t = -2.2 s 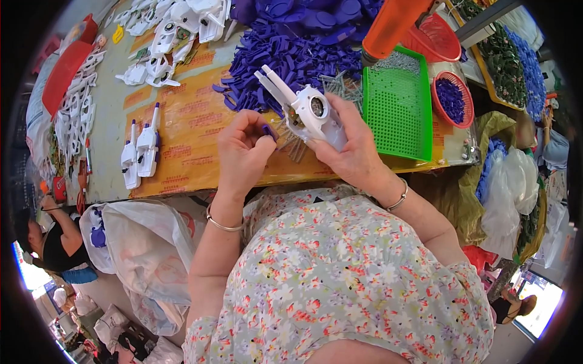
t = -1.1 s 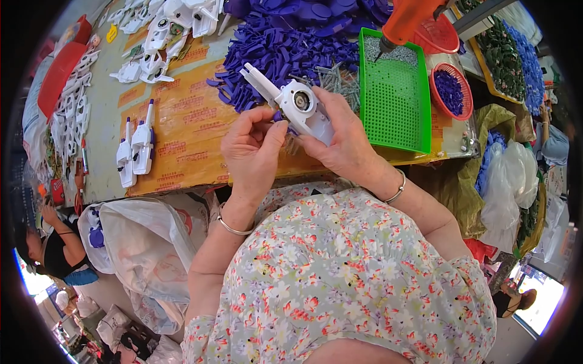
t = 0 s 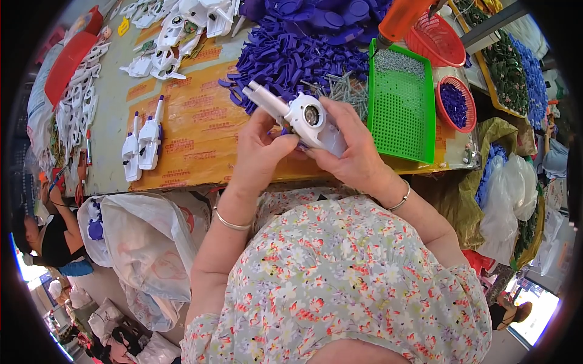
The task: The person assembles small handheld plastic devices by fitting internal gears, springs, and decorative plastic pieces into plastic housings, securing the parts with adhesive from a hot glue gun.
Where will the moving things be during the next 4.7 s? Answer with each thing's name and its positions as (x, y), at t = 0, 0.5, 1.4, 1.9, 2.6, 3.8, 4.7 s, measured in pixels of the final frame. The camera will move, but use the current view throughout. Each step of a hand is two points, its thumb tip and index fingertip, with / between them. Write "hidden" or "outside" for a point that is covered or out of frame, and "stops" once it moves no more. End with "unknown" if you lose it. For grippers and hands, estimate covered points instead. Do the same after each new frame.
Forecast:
white toy walkie-talkie housing: (314, 124) (314, 125) (305, 136) (303, 133) (308, 131) (299, 128) (279, 123)
left hand: (293, 132)/(286, 107) (296, 144)/(294, 101) (300, 158)/(298, 106) (301, 143)/(299, 118) (306, 149)/(302, 124) (294, 144)/(289, 123) (272, 131)/(270, 117)

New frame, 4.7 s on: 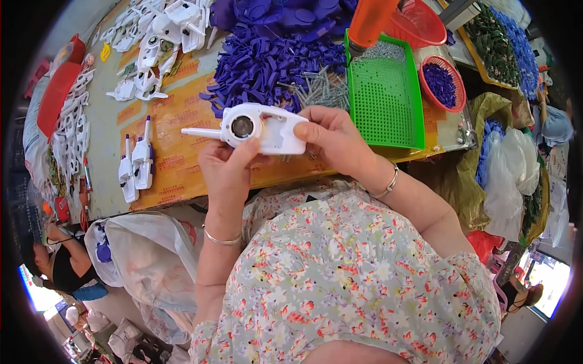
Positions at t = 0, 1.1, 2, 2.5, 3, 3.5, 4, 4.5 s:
white toy walkie-talkie housing: (260, 129) (290, 146) (295, 139) (283, 148) (297, 144) (289, 159) (290, 168) (306, 171)
purple side button: hidden hidden (274, 123) (265, 133) hidden hidden hidden hidden
left hand: (254, 139)/(250, 124) (286, 161)/(284, 131) (293, 176)/(294, 155) (271, 175)/(262, 141) (294, 116)/(296, 111) (281, 96)/(287, 98) (274, 101)/(279, 105) (305, 115)/(308, 117)
right hand: (295, 127)/(290, 132) (298, 136)/(298, 98) (301, 122)/(301, 121) (295, 146)/(298, 135) (293, 158)/(299, 135) (352, 122)/(356, 105) (447, 90)/(443, 88) (433, 90)/(429, 88)

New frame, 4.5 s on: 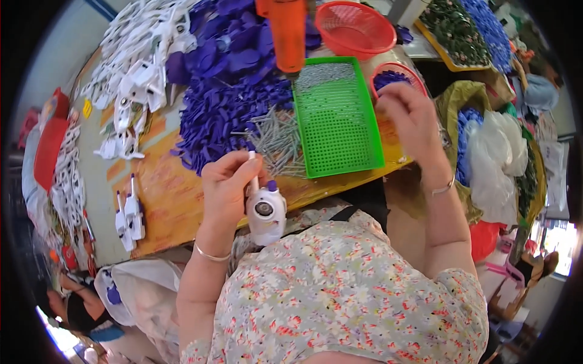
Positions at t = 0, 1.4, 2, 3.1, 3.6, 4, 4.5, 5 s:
white toy walkie-talkie housing: (266, 214) (275, 231) (262, 222) (255, 215) (249, 198) (249, 186) stops
small purple antenna cap: hidden (274, 173) (250, 160) (239, 153) (198, 153) (192, 156) (191, 163) (189, 157)
left hand: (256, 162)/(260, 163) (282, 178)/(271, 156) (262, 180)/(257, 158) (248, 170)/(251, 166) (205, 165)/(212, 151) (196, 168)/(203, 150) (198, 170)/(205, 153) (198, 173)/(205, 152)
right hand: (386, 103)/(382, 102) (280, 173)/(273, 172) (284, 170)/(274, 160) (258, 151)/(253, 147) (269, 231)/(261, 180) (270, 206)/(259, 172) (274, 208)/(259, 177) (275, 197)/(259, 167)

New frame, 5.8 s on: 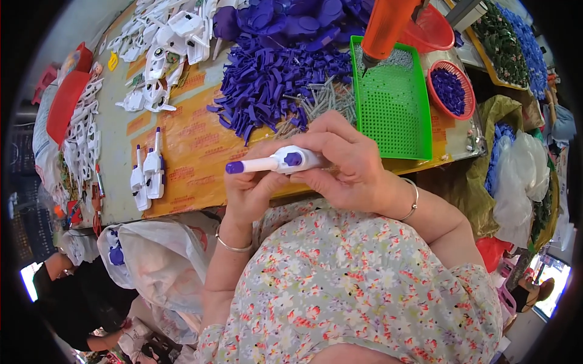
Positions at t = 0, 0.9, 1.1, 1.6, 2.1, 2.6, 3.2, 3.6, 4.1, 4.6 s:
white toy walkie-talkie housing: (299, 160) (301, 159) (301, 157) (302, 167) (294, 169) (198, 227) (293, 195) (296, 202) (294, 211) (298, 217)
purple side button: hidden hidden hidden (277, 167) hidden hidden (267, 192) (272, 198) (273, 217) (274, 222)
small purple antenna cap: (235, 167) (261, 217) (272, 220) (283, 94) (311, 157) (373, 167) hidden hidden hidden hidden
left hand: (287, 173)/(286, 146) (293, 173)/(297, 143) (292, 173)/(295, 141) (287, 131)/(294, 117) (296, 171)/(292, 167) (210, 206)/(211, 198) (270, 172)/(269, 148) (291, 207)/(294, 186) (295, 228)/(293, 204) (302, 239)/(295, 217)
right hand: (300, 173)/(293, 145) (312, 179)/(303, 158) (313, 175)/(306, 154) (309, 154)/(311, 135) (315, 159)/(320, 155) (362, 184)/(369, 184) (304, 194)/(296, 172) (310, 209)/(305, 191) (306, 226)/(306, 205) (314, 242)/(308, 212)

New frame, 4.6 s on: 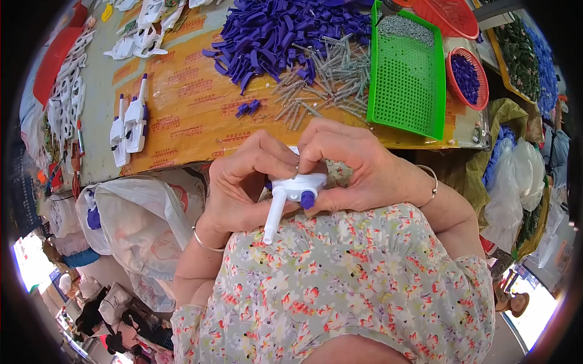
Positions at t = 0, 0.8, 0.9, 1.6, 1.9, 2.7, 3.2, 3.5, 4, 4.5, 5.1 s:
white toy walkie-talkie housing: (297, 181) (302, 170) (303, 169) (308, 140) (309, 124) (311, 125) (308, 131) (307, 125) (234, 128) (246, 166) (242, 194)
small purple antenna cap: hidden hidden hidden hidden hidden hidden hidden hidden (316, 120) (304, 123) (289, 127)
left hand: (299, 207)/(295, 181) (301, 195)/(299, 172) (300, 194)/(299, 169) (304, 160)/(299, 131) (291, 137)/(289, 111) (255, 127)/(259, 104) (257, 126)/(259, 113) (247, 124)/(258, 106) (186, 99)/(202, 97) (254, 129)/(262, 123) (282, 146)/(272, 149)
right hand: (312, 212)/(310, 176) (314, 197)/(314, 164) (314, 197)/(316, 163) (308, 162)/(313, 131) (300, 145)/(308, 108) (303, 140)/(311, 112) (299, 146)/(307, 121) (298, 140)/(307, 116) (339, 78)/(342, 63) (322, 130)/(321, 125) (300, 128)/(294, 124)

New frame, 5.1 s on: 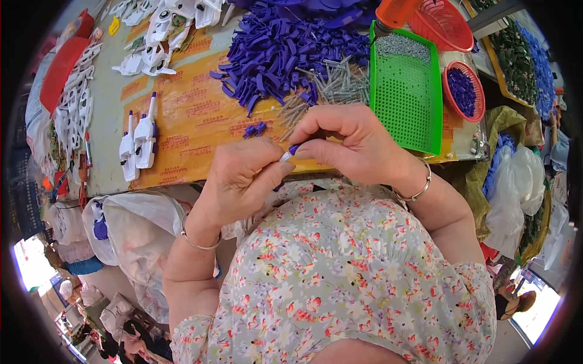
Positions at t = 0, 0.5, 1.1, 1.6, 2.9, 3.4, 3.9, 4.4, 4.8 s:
white toy walkie-talkie housing: (251, 211) (247, 218) (244, 223) (224, 225) (289, 111) (252, 117) (242, 106) (263, 104) (263, 114)
small purple antenna cap: (294, 149) (296, 152) (300, 157) (282, 141) (267, 31) (193, 75) (182, 80) (200, 73) (199, 81)
purple oval cover plate: hidden hidden hidden hidden hidden hidden hidden (286, 102) (290, 125)
left hand: (287, 167)/(278, 169) (290, 167)/(272, 171) (297, 164)/(285, 168) (282, 150)/(274, 150) (297, 152)/(293, 132) (228, 114)/(239, 96) (205, 99)/(223, 82) (254, 106)/(256, 85) (258, 116)/(253, 91)
right hand: (304, 150)/(298, 146) (305, 155)/(300, 150) (308, 159)/(307, 154) (288, 142)/(284, 142) (307, 128)/(288, 124) (276, 107)/(283, 99) (352, 24)/(345, 15) (299, 84)/(284, 67) (291, 122)/(285, 92)

